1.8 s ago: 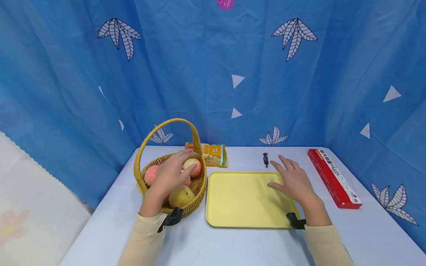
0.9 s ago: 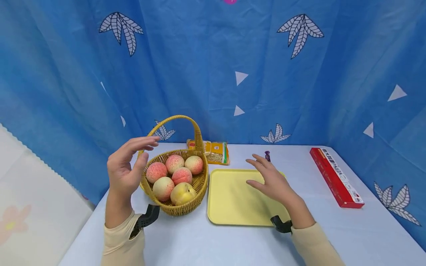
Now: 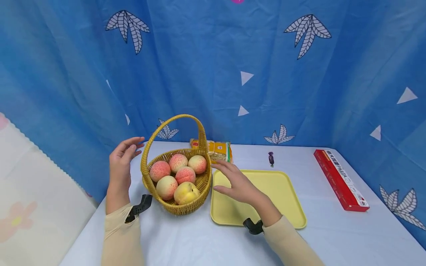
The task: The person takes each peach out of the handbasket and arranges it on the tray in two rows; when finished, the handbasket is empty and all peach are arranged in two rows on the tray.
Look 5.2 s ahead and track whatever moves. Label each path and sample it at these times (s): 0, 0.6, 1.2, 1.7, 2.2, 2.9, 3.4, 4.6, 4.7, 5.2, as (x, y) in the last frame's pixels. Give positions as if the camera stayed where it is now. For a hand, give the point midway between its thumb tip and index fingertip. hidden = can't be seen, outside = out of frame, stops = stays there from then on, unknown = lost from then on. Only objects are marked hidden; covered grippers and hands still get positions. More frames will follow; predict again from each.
yellow peach with a pink blush: (187, 194) (187, 194) (184, 193) (184, 194) (184, 194) (184, 192) (191, 181) (227, 171) (228, 172) (229, 174)
left hand: (135, 141) (154, 155) (156, 159) stops
right hand: (212, 178) (194, 181) (179, 191) (178, 192) (178, 193) (180, 192) (191, 179) (227, 166) (228, 167) (230, 172)

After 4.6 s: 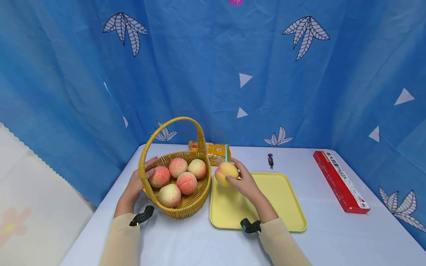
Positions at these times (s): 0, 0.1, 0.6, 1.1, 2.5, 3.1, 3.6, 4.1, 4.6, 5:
right hand: (227, 168) (227, 170) (229, 175) (231, 177) (230, 178) (230, 176) (224, 168) (201, 173) (185, 179) (182, 183)

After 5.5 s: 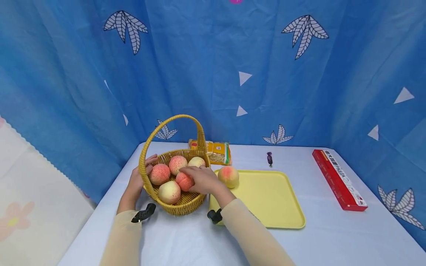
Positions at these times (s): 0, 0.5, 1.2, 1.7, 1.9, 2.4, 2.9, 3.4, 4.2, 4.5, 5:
pink peach: (186, 180) (185, 181) (185, 180) (185, 179) (185, 178) (185, 176) (188, 176) (200, 174) (214, 174) (224, 168) (240, 163)
right hand: (181, 181) (181, 180) (183, 181) (182, 179) (183, 178) (183, 177) (187, 177) (200, 173) (213, 172) (223, 167) (239, 160)

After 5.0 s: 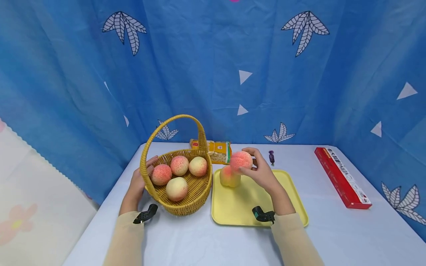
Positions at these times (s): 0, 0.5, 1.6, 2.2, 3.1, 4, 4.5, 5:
pink peach: (241, 163) (251, 166) (252, 176) stops
right hand: (240, 160) (248, 163) (249, 172) (250, 171) (250, 168) (239, 163) (222, 167) (204, 176)

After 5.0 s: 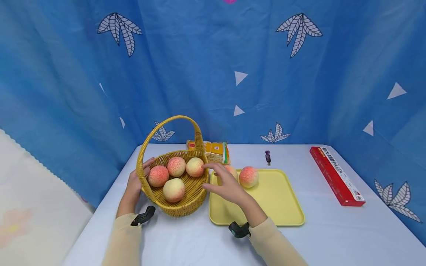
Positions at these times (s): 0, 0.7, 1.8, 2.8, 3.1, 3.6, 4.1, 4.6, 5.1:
cream and pink peach: (174, 190) (174, 190) (173, 190) (174, 191) (176, 190) (177, 188) (178, 181) stops
right hand: (201, 177) (178, 180) (171, 188) (170, 190) (170, 189) (172, 188) (174, 184) stops

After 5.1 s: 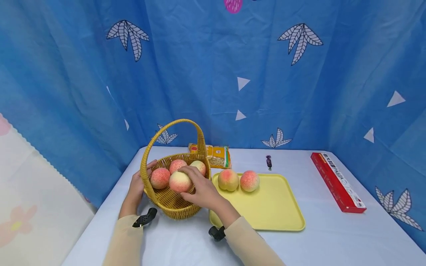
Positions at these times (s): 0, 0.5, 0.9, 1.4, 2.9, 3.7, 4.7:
cream and pink peach: (180, 182) (191, 181) (201, 179) (220, 171) (269, 160) (275, 170) (273, 180)
right hand: (178, 183) (189, 181) (200, 178) (218, 170) (271, 157) (277, 166) (273, 175)

